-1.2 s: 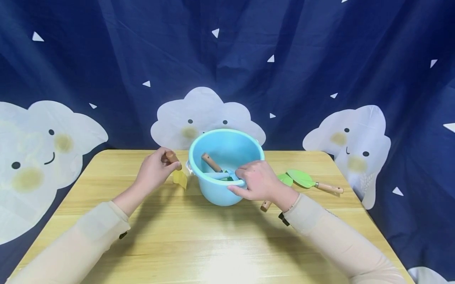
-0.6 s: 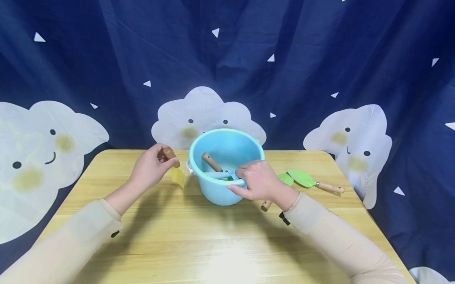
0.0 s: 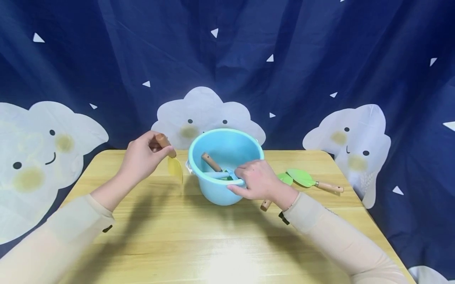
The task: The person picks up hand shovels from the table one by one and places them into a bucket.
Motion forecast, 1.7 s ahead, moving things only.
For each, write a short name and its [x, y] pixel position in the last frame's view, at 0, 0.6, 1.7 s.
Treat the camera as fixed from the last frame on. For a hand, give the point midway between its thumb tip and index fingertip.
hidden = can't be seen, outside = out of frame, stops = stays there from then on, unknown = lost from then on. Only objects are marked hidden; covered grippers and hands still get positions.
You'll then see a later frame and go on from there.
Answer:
yellow hand shovel with wooden handle: [171, 154] [166, 137] [176, 113]
left hand: [166, 146] [161, 127] [168, 100]

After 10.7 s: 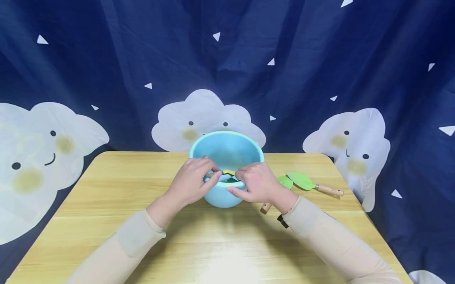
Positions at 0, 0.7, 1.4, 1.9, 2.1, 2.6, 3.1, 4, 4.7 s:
left hand: [218, 174] [219, 183] stops
right hand: [237, 188] [237, 188] [236, 188] [236, 188] [236, 188] [235, 188] [236, 188] [236, 187] [242, 179]

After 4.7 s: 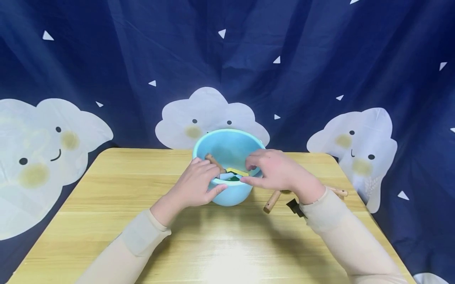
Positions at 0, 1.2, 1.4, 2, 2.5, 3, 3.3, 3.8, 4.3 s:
right hand: [246, 178] [271, 186] [271, 191] [267, 206] [267, 208] [266, 207] [267, 207] [265, 206] [265, 204]

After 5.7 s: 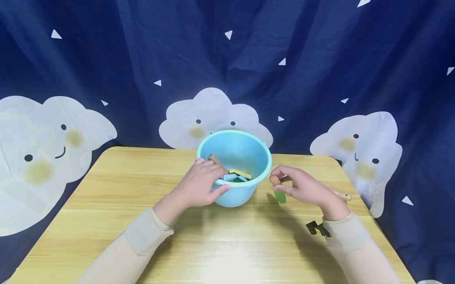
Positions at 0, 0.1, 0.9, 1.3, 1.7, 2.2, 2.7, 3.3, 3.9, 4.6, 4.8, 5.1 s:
green hand shovel with wooden handle: [278, 187] [278, 185] [282, 177] [288, 171] [293, 166] [300, 156] [296, 148] [299, 142] [284, 142] [265, 149] [260, 153] [255, 155]
right hand: [274, 187] [274, 184] [282, 173] [289, 165] [296, 158] [304, 149] [301, 143] [304, 134] [288, 137] [265, 148] [260, 151] [254, 155]

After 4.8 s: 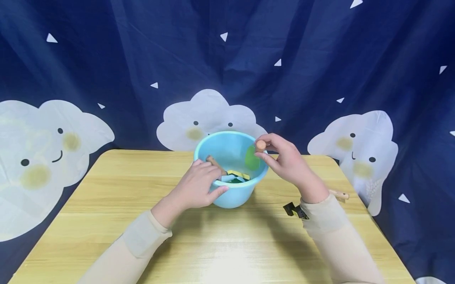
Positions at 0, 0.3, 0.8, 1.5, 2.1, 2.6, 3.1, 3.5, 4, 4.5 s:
green hand shovel with wooden handle: [257, 153] [252, 156] [247, 160] [245, 164] [244, 168] [244, 171] stops
right hand: [257, 152] [251, 156] [244, 160] [240, 165] [239, 172] [239, 179] stops

